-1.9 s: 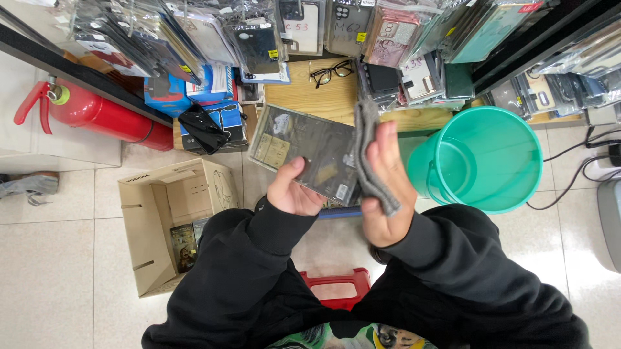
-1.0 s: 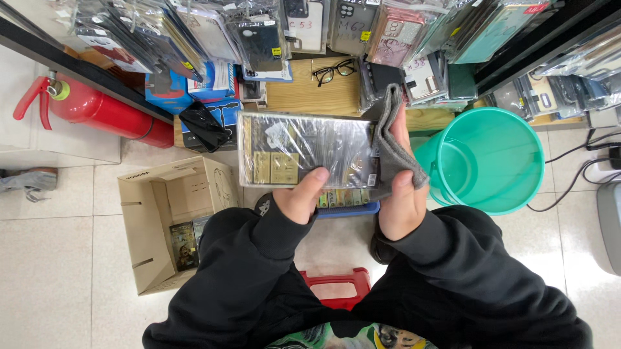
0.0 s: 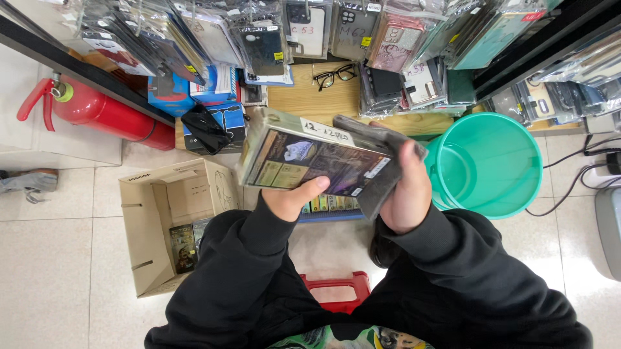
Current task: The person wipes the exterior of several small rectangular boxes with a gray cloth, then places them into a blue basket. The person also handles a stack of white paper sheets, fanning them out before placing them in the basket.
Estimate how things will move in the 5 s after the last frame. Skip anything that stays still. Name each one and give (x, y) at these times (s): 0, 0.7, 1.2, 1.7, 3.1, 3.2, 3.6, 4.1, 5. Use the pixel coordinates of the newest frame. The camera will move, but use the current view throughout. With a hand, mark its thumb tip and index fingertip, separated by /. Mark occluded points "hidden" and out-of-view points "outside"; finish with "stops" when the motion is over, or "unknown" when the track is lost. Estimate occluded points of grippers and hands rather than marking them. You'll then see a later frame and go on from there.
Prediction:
gray cloth: (386, 160) (328, 180) (372, 147) (371, 117) (362, 16) stops
screen protector box with gorilla print: (315, 160) (304, 146) (339, 188) (278, 170) (306, 179) (319, 184) (343, 159) (343, 151) (341, 166)
left hand: (316, 185)/(300, 146) (263, 145)/(312, 127) (333, 171)/(350, 138) (265, 159)/(239, 104) (262, 165)/(280, 141) (286, 158)/(302, 143) (324, 151)/(314, 117) (342, 177)/(334, 113) (328, 186)/(340, 133)
right hand: (406, 138)/(369, 121) (309, 256)/(291, 205) (386, 148)/(370, 104) (375, 102)/(387, 126) (353, 107)/(334, 100) (359, 139)/(338, 130) (361, 152)/(365, 144) (363, 152)/(362, 132) (358, 166)/(350, 139)

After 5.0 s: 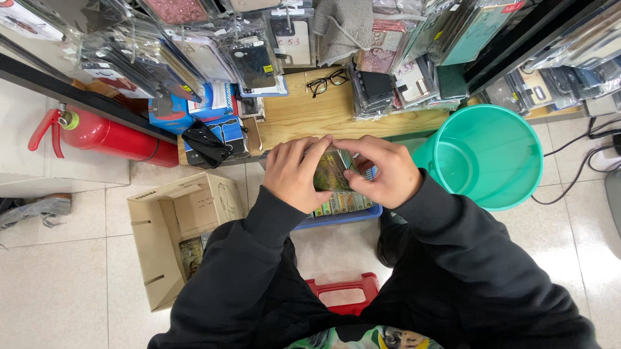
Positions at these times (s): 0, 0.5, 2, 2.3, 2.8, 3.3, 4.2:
screen protector box with gorilla print: (333, 170) (331, 169) (325, 170) (318, 162) (313, 154) (342, 132) (305, 148)
left hand: (325, 191)/(330, 138) (322, 187)/(332, 140) (342, 198)/(329, 143) (341, 186)/(300, 121) (346, 183)/(282, 120) (326, 159)/(270, 118) (298, 162)/(257, 143)
right hand: (349, 169)/(338, 143) (352, 173)/(339, 147) (354, 177)/(344, 172) (352, 184)/(355, 179) (348, 173)/(345, 151) (367, 141)/(383, 118) (360, 133)/(337, 134)

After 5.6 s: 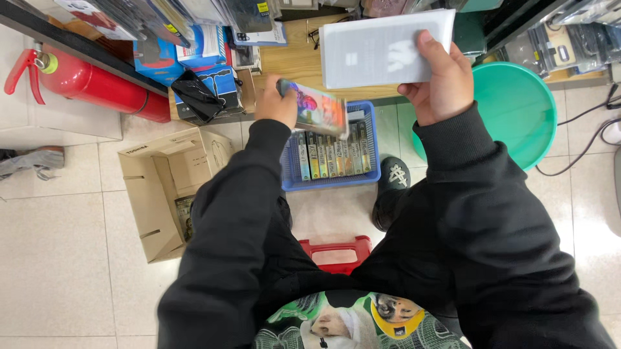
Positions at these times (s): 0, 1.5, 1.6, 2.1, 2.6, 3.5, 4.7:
screen protector box with gorilla print: (315, 110) (313, 151) (310, 164) stops
stack of white paper sleeves: (385, 50) (359, 70) (361, 69) (366, 93) (297, 63) (305, 86) (306, 73)
left hand: (286, 87)/(286, 86) (318, 173)/(301, 168) (313, 167)/(298, 165) (337, 69)/(394, 101) (305, 92)/(324, 61) (306, 121)/(300, 76) (290, 96)/(283, 59)
right hand: (423, 35)/(421, 39) (390, 51)/(387, 53) (391, 50)/(389, 53) (396, 65)/(392, 61) (334, 91)/(338, 65) (318, 131)/(320, 150) (328, 116)/(324, 143)

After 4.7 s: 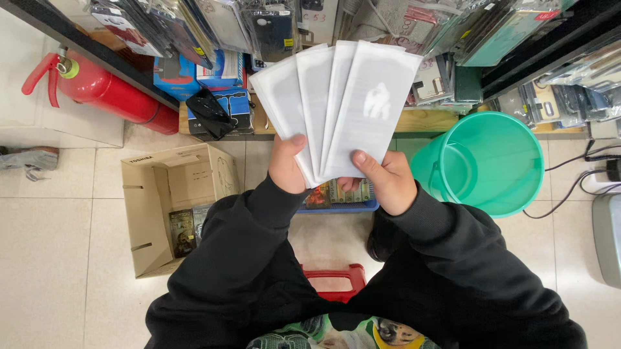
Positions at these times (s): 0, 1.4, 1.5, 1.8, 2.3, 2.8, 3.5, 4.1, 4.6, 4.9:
stack of white paper sleeves: (337, 111) (340, 94) (340, 93) (340, 94) (344, 90) (354, 87) (326, 117) (339, 139) (319, 129) (311, 119)
left hand: (321, 131)/(314, 96) (306, 110)/(298, 89) (305, 109)/(296, 88) (291, 114)/(291, 92) (289, 111)/(294, 84) (275, 109)/(287, 80) (309, 120)/(313, 91) (341, 155)/(331, 120) (358, 140)/(298, 98) (348, 131)/(297, 104)
right hand: (354, 152)/(345, 176) (373, 135)/(355, 160) (374, 135)/(355, 160) (376, 134)/(356, 158) (383, 129)/(361, 143) (389, 128)/(371, 138) (348, 155)/(360, 133) (335, 169)/(346, 170) (334, 154)/(339, 145) (332, 152)/(343, 151)

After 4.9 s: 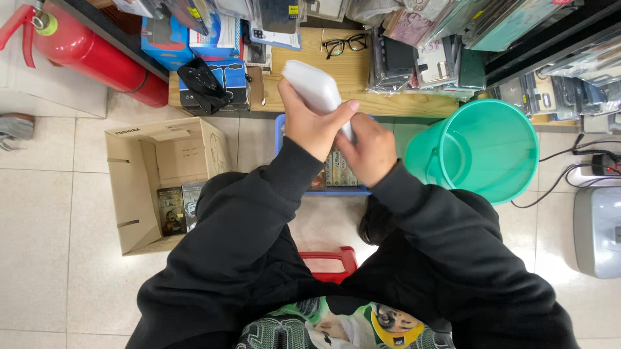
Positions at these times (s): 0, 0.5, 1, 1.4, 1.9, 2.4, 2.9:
stack of white paper sleeves: (316, 95) (343, 149) (346, 151) (344, 148) (338, 128) (333, 125) (331, 133)
left hand: (356, 109)/(302, 78) (350, 118)/(333, 97) (351, 141)/(345, 117) (350, 145)/(344, 122) (335, 118)/(320, 97) (325, 90)/(367, 92) (311, 101)/(353, 71)
right hand: (336, 131)/(348, 131) (341, 157)/(348, 159) (343, 166)/(354, 166) (343, 164)/(363, 154) (338, 131)/(343, 139) (344, 141)/(338, 153) (328, 176)/(334, 189)

